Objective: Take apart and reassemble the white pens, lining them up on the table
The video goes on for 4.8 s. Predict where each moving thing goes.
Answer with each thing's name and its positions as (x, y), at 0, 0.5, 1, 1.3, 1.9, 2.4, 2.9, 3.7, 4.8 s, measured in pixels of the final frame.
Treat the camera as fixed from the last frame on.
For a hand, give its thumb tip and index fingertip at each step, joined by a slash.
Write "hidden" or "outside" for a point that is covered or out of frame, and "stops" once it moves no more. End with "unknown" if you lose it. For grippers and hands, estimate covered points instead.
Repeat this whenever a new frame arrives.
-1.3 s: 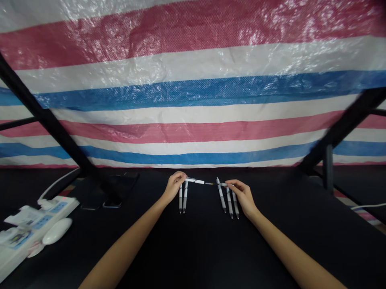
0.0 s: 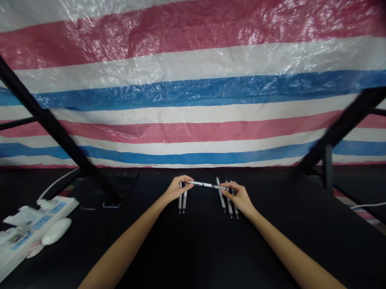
white pen with grey grip: (209, 185) (209, 185) (209, 186) (210, 187) (209, 186) (209, 185) (209, 186) (207, 189) (186, 182)
left hand: (193, 185)/(194, 182) (194, 186)/(194, 183) (194, 187)/(195, 184) (194, 188)/(195, 185) (193, 187)/(194, 184) (193, 187)/(194, 184) (193, 186)/(194, 184) (193, 187)/(194, 184) (179, 170)/(179, 166)
right hand: (221, 189)/(219, 186) (221, 189)/(219, 186) (221, 189)/(219, 186) (221, 187)/(218, 187) (220, 188)/(220, 188) (220, 188)/(220, 186) (220, 188)/(219, 188) (222, 186)/(222, 199) (220, 188)/(219, 192)

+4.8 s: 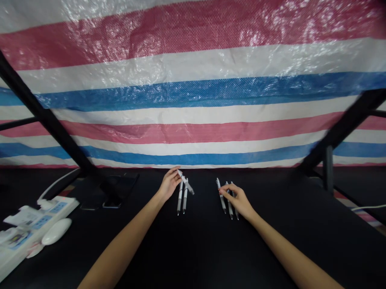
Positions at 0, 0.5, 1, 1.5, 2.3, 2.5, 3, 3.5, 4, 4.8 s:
white pen with grey grip: (186, 183) (179, 191) (177, 188) (177, 189) (178, 189) (179, 189) (178, 189) (179, 189) (182, 187) (191, 198)
left hand: (179, 171)/(179, 167) (182, 173)/(182, 171) (177, 170)/(178, 168) (178, 172)/(178, 169) (179, 171)/(178, 169) (179, 172)/(178, 170) (179, 172)/(179, 169) (179, 171)/(179, 170) (178, 169)/(178, 168) (194, 186)/(193, 180)

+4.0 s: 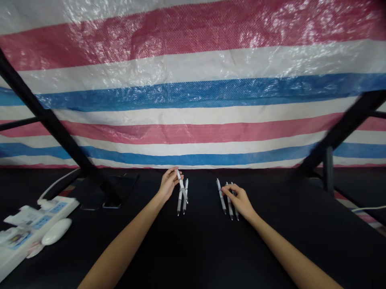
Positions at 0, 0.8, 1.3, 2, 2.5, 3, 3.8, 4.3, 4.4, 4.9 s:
white pen with grey grip: (183, 187) (191, 198) stops
white pen with grey grip: (221, 197) (221, 197) (222, 196) (228, 177) (215, 189) (211, 187) stops
left hand: (178, 169)/(178, 168) (194, 187)/(193, 181) (194, 188)/(195, 183) (195, 187)/(196, 182) (199, 189)/(199, 179) (197, 185)/(199, 183) (197, 185)/(196, 185) (198, 186)/(198, 189) stops
right hand: (223, 187)/(223, 194) (218, 194)/(218, 195) (222, 194)/(219, 193) (230, 182)/(233, 175) (223, 187)/(222, 186) (221, 190)/(218, 187) stops

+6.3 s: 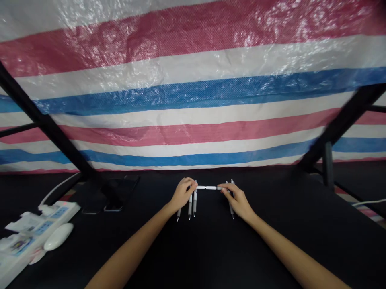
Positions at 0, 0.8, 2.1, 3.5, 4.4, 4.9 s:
left hand: (196, 184)/(196, 190) (199, 189)/(198, 185) (185, 174)/(189, 182) (189, 176)/(190, 185) (195, 183)/(196, 187) (197, 187)/(198, 185)

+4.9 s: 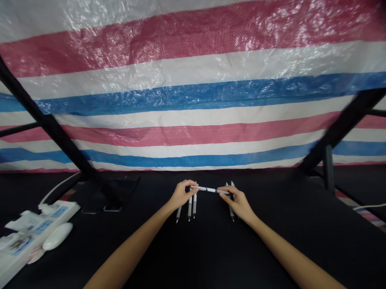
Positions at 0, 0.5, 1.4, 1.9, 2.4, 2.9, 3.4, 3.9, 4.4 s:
right hand: (220, 193)/(217, 189) (222, 190)/(221, 199) (222, 189)/(220, 195) (220, 191)/(219, 194) (219, 193)/(219, 193) (218, 194)/(217, 193) (218, 194)/(218, 197) (219, 191)/(221, 203) (220, 190)/(222, 204)

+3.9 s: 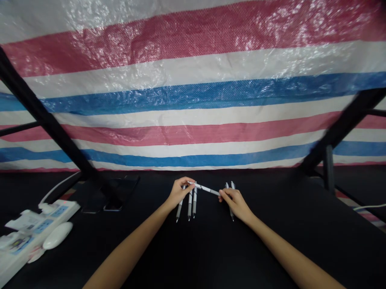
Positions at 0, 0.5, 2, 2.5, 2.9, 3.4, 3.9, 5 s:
white pen with grey grip: (206, 189) (206, 188) (192, 188) (190, 194) (187, 190) stops
left hand: (195, 184)/(195, 183) (197, 185)/(195, 182) (185, 174)/(184, 169) (185, 175)/(185, 173) (183, 174)/(181, 170) stops
right hand: (219, 190)/(220, 202) (220, 189)/(222, 203) (222, 187)/(219, 198) (230, 182)/(224, 193) (234, 180)/(227, 192) stops

